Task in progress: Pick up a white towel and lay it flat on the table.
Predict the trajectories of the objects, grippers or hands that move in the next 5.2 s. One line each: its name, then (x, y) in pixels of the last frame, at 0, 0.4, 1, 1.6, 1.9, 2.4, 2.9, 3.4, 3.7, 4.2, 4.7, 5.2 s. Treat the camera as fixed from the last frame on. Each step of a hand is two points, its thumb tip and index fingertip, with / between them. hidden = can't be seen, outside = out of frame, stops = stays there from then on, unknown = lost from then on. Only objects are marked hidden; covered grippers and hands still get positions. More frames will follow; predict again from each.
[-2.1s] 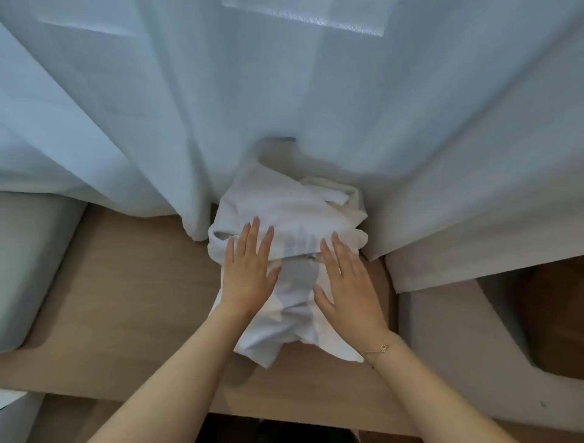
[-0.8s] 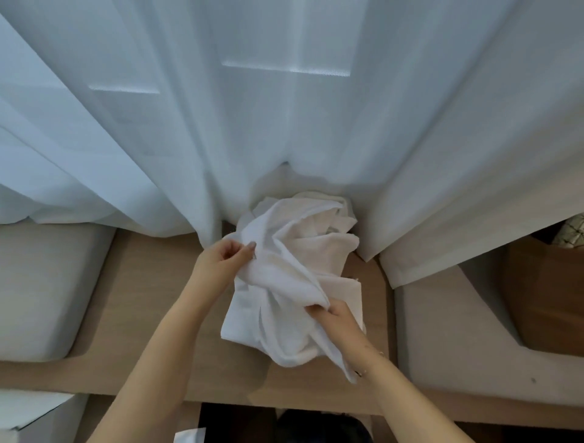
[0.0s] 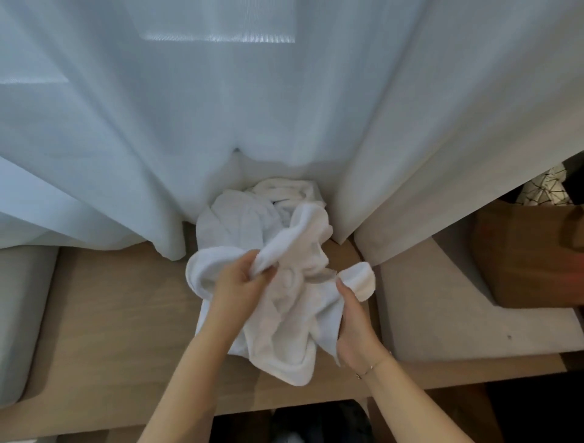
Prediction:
white towel: (287, 288) (364, 278) outside outside outside hidden hidden outside outside outside outside outside
left hand: (273, 267)/(278, 262) (379, 333)/(378, 318) (456, 333)/(458, 310) outside outside outside outside outside outside outside outside outside
right hand: (334, 278)/(316, 277) (366, 274)/(355, 268) outside outside outside unknown

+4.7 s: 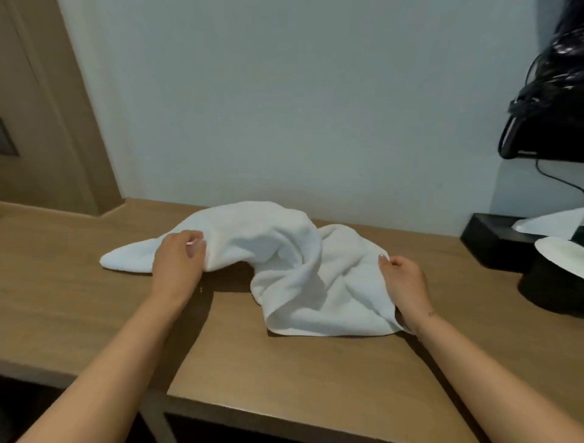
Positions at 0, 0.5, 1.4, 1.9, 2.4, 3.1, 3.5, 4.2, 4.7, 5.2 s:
white towel: (287, 265) (298, 267) (302, 295) (322, 304) (321, 321) (330, 318) (333, 320) (329, 318) (339, 305) (332, 297)
left hand: (201, 241)/(199, 233) (345, 288)/(337, 259) (277, 246)/(245, 264) (332, 319)/(333, 288) (368, 288)/(352, 275) (375, 298)/(353, 265) (374, 300)/(351, 265) (375, 297)/(351, 265) (384, 282)/(357, 255) (309, 228)/(309, 233)
right hand: (382, 255)/(385, 275) (352, 308)/(351, 296) (401, 302)/(401, 284) (385, 346)/(383, 307) (406, 266)/(401, 255) (409, 255)/(406, 239) (395, 288)/(400, 264) (425, 245)/(439, 249) (400, 272)/(400, 253) (377, 264)/(375, 244)

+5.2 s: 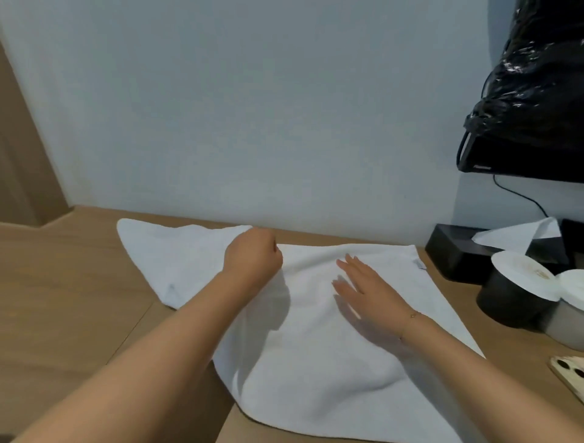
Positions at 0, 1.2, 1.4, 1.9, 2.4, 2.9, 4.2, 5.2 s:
white towel: (292, 315) (258, 312) (244, 318) (229, 323) (229, 314) stops
left hand: (267, 244)/(268, 248) outside outside outside (36, 334)/(38, 304) (123, 287)/(116, 264) (123, 233)/(120, 222) (234, 260)/(237, 243)
right hand: (336, 281)/(337, 259) (198, 330)/(195, 302) (152, 349)/(155, 309) (137, 359)/(145, 305) (143, 380)/(150, 332) (179, 282)/(182, 265) (199, 272)/(213, 248) (283, 264)/(292, 248)

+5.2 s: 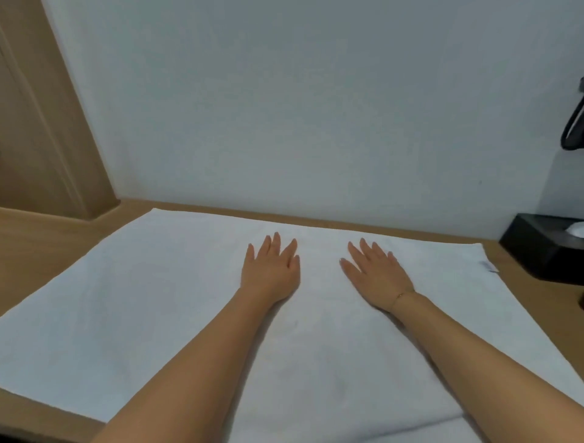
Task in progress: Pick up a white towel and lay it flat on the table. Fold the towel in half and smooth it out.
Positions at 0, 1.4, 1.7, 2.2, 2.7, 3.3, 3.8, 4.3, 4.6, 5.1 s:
left hand: (292, 255)/(291, 236) (359, 332)/(352, 295) (406, 297)/(399, 268) (366, 291)/(359, 263) (365, 290)/(357, 263) (304, 290)/(302, 265) (241, 283)/(239, 258) (80, 303)/(89, 276) (190, 279)/(196, 255) (281, 290)/(283, 262)
right hand: (345, 260)/(351, 241) (528, 398)/(527, 347) (451, 323)/(449, 287) (425, 288)/(425, 263) (456, 262)/(468, 245) (342, 303)/(354, 274) (312, 293)/(322, 265) (311, 293)/(320, 266) (311, 293)/(320, 266) (360, 301)/(351, 276)

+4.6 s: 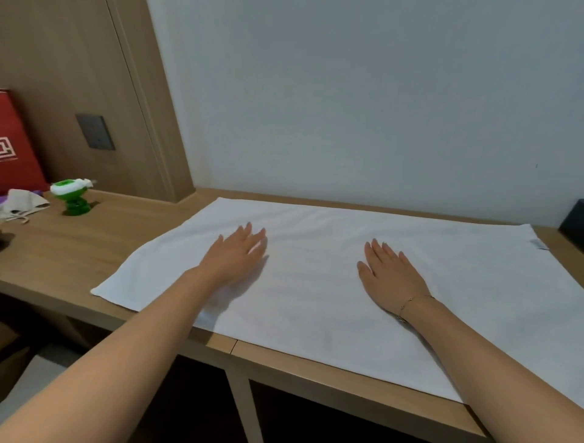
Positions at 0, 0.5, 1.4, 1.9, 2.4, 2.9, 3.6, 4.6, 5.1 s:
white towel: (351, 285) (351, 285) (351, 285) (359, 285) (353, 294) (337, 291) (297, 287) (411, 308) (404, 308)
left hand: (261, 245)/(263, 228) (339, 251)/(339, 232) outside outside outside outside (248, 271)/(232, 294) (413, 328)/(396, 344) (335, 254)/(317, 275)
right hand: (362, 262)/(369, 241) (408, 266)/(399, 248) outside outside outside (579, 240)/(581, 240) (318, 193)/(331, 181) (418, 242)/(414, 238) (378, 157)/(383, 170)

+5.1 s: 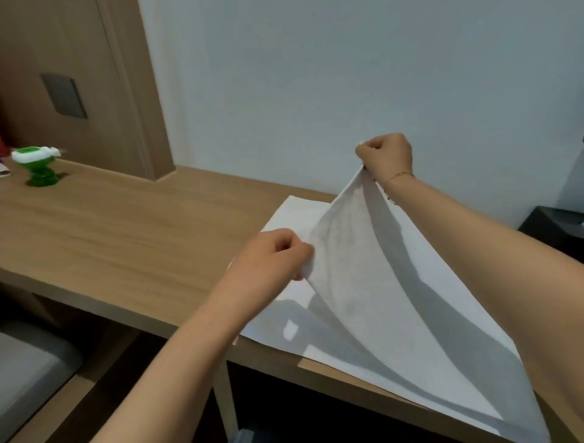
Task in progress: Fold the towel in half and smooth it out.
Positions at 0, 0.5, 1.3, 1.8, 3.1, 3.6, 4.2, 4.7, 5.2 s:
white towel: (374, 297) (337, 283) (334, 279) (346, 287) (364, 273) (366, 270) (373, 281) (366, 278) (367, 279)
left hand: (315, 247)/(297, 267) (221, 282)/(206, 292) (227, 287)/(219, 267) (328, 328)/(328, 340) (273, 280)/(248, 299) (275, 280)/(280, 283) (274, 328)/(251, 329) (278, 289)/(281, 272) (263, 290)/(270, 282)
right hand: (363, 153)/(366, 166) (277, 196)/(285, 204) (330, 257)/(346, 256) (378, 267)/(362, 247) (481, 310)/(505, 332) (507, 309)/(482, 298) (553, 358)/(498, 333) (492, 326)/(497, 303) (501, 344)/(504, 313)

